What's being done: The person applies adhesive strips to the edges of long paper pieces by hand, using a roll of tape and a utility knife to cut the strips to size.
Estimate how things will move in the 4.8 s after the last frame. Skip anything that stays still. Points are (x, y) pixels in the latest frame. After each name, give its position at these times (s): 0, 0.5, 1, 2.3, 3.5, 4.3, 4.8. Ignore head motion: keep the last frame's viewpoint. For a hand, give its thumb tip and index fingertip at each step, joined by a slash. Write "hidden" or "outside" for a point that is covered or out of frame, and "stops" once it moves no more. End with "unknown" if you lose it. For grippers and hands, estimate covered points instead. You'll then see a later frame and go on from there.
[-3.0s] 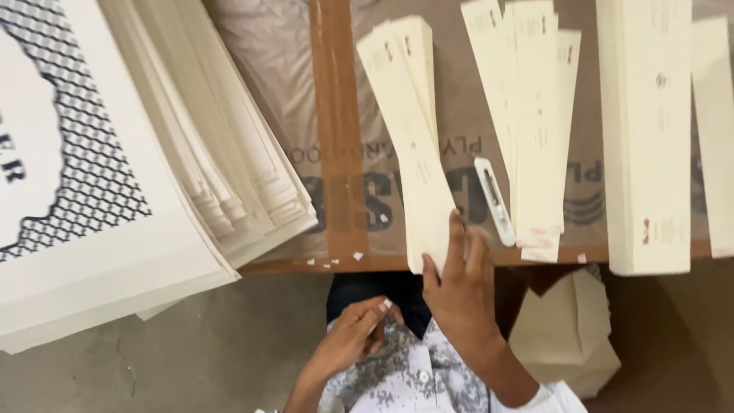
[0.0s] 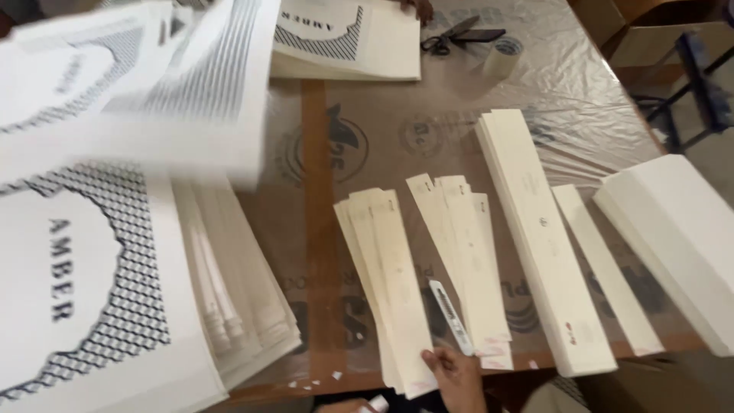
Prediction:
roll of white adhesive tape: hidden (389, 380) (397, 390) (365, 367) (364, 377) (324, 315) (331, 219)
small stack of cream paper strips: (381, 293) (381, 293) (381, 293) (387, 273) (386, 274) (389, 280) (389, 280)
long cream paper strip: (400, 291) (404, 287) (512, 250) (502, 241) stops
long cream paper strip: hidden hidden (396, 293) (385, 274) (383, 275) (388, 280) (388, 280)
right hand: (427, 354)/(427, 359) (442, 348)/(450, 345) (530, 300)/(548, 299) (416, 376)/(422, 346) (413, 384)/(421, 352) (481, 292)/(499, 275) (383, 237)/(418, 210)

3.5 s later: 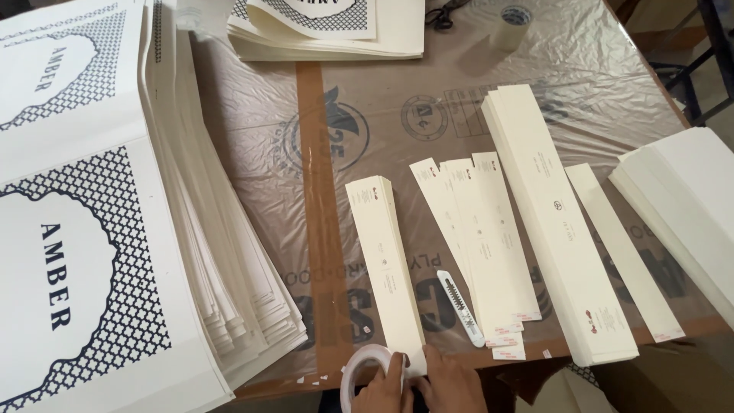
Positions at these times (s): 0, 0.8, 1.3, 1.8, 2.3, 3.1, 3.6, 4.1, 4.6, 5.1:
roll of white adhesive tape: (368, 375) (323, 317) (328, 217) (365, 184) (386, 289) outside (382, 411) (367, 398) (372, 393) (377, 388)
small stack of cream paper strips: (387, 271) (390, 277) (390, 277) (392, 272) (396, 333) stops
long cream paper strip: (384, 271) (388, 277) (388, 277) (392, 272) (397, 334) stops
left hand: (407, 392)/(398, 352) (341, 310)/(330, 288) (343, 212)/(334, 200) (372, 191)/(367, 180) (391, 303)/(393, 287) outside/(395, 404) outside/(396, 395) (387, 388)/(384, 407) (388, 368)/(385, 399) (389, 367)/(387, 400)
right hand: (417, 382)/(425, 350) (485, 287)/(504, 269) (383, 233)/(418, 203) (362, 234)/(389, 190) (405, 285)/(403, 268) (403, 403)/(412, 402) outside/(422, 411) (432, 376)/(434, 368) (430, 362)/(435, 362) (425, 357)/(431, 355)

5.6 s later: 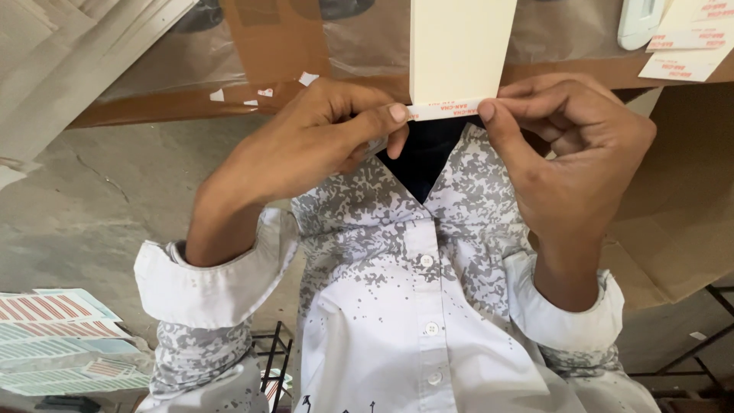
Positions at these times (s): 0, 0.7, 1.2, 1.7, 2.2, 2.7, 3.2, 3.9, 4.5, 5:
roll of white adhesive tape: (374, 147) (372, 140) (367, 142) (362, 187) (375, 163) (374, 167) (373, 161) (390, 178) (391, 161) (374, 181)
long cream paper strip: (460, 48) (460, 48) (460, 48) (460, 48) outside outside outside outside outside outside
left hand: (402, 113)/(389, 163) (395, 102)/(384, 153) (392, 105)/(382, 154) (394, 224)/(398, 217) (366, 186)/(387, 200) (363, 183)/(384, 199) (366, 178)/(385, 194) (382, 196)/(398, 214) (409, 193)/(405, 200) (412, 194)/(397, 188)
right hand: (486, 97)/(500, 101) (535, 108)/(543, 103) (440, 125)/(410, 102) (455, 122)/(438, 90) (399, 60)/outside (428, 80)/outside (453, 57)/(490, 23) (727, 0)/outside (426, 187)/(437, 178) (455, 181)/(460, 178)

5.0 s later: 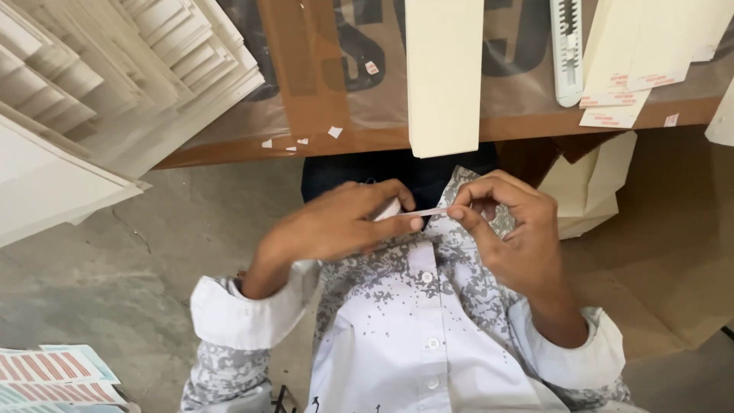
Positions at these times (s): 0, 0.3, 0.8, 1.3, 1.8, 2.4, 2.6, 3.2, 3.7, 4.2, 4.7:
roll of white adhesive tape: (387, 210) (386, 204) (385, 194) (384, 183) (384, 181) (385, 189) (385, 191) (386, 198) (401, 202) (399, 201) (395, 206)
long cream paper strip: (445, 71) (445, 71) (445, 71) (445, 71) (445, 71) (445, 71) (445, 71) (454, 86) (448, 6) outside outside
left hand: (418, 218)/(405, 216) (413, 187)/(405, 211) (411, 159)/(405, 197) (408, 159)/(402, 196) (405, 154)/(400, 191) (402, 156)/(398, 185) (403, 156)/(415, 165) (375, 216)/(400, 222) (395, 211)/(418, 223) (390, 209)/(412, 223) (386, 216)/(405, 228)
right hand: (452, 207)/(456, 205) (478, 175)/(479, 173) (471, 147)/(480, 149) (465, 144)/(476, 142) (460, 155)/(450, 139) (454, 175)/(411, 150) (461, 176)/(410, 146) (419, 136)/(521, 83) (424, 128)/(509, 64) (479, 141)/(518, 89) (630, 76)/(624, 81)

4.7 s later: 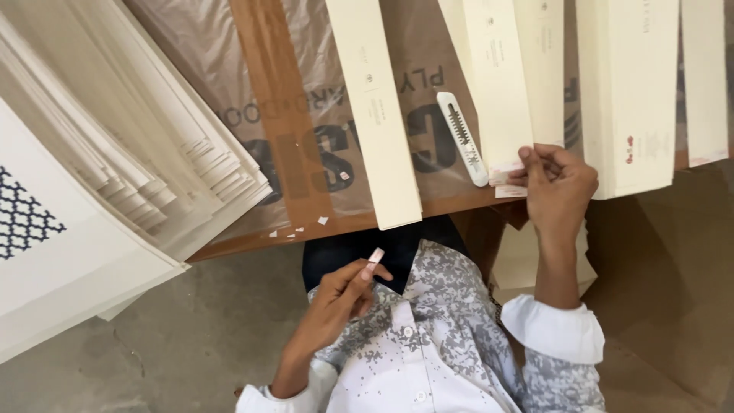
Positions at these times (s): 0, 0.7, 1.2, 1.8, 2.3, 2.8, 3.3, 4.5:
roll of white adhesive tape: (374, 260) (363, 248) (360, 251) hidden hidden hidden hidden hidden
long cream paper strip: (500, 75) (480, 72) stops
left hand: (367, 269)/(385, 278) (369, 263)/(380, 266) (383, 272)/(387, 264) (378, 229)/(369, 258) (369, 229)/(359, 252) (371, 226)/(360, 251) (369, 224)/(358, 250) (373, 237)/(374, 249)
right hand: (524, 146)/(524, 149) (380, 257)/(384, 244) (422, 254)/(423, 251) (412, 212)/(421, 210) (414, 211)/(422, 209) (416, 208)/(424, 208) (417, 207)/(446, 218) (394, 233)/(376, 215)

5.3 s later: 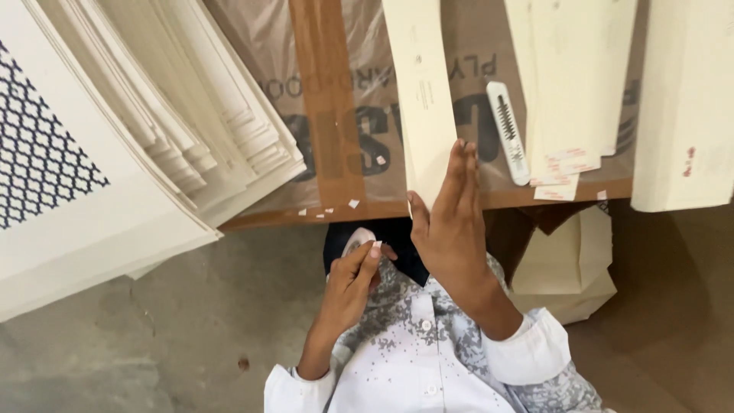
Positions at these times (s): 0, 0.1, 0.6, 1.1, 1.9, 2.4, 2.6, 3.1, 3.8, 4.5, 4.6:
roll of white adhesive tape: (360, 248) (360, 244) (364, 243) (365, 238) (363, 232) (342, 220) (358, 211) (360, 213) (354, 216) (402, 273) (390, 264)
small stack of cream paper strips: (417, 92) (417, 92) (417, 92) (417, 92) (417, 92) (417, 92) (400, 67) (411, 65) (426, 143) stops
long cream paper strip: (423, 89) (427, 80) (420, 77) (387, 132) (590, 59) (560, 39) stops
left hand: (376, 247)/(391, 261) (376, 246)/(391, 260) (385, 243)/(398, 260) (387, 240)/(399, 257) (375, 237)/(389, 253) (405, 224)/(372, 195) (420, 218)/(397, 186) (413, 217)/(398, 188) (410, 231)/(392, 201) (429, 289)/(419, 274) (419, 278)/(405, 263)
right hand: (414, 193)/(464, 142) (421, 194)/(470, 138) (426, 196)/(469, 152) (464, 183)/(469, 176) (588, 137)/(596, 138) (432, 217)/(463, 171) (427, 219)/(450, 187) (424, 219)/(447, 192) (438, 216)/(455, 175) (434, 263)/(438, 257) (438, 265)/(445, 260)

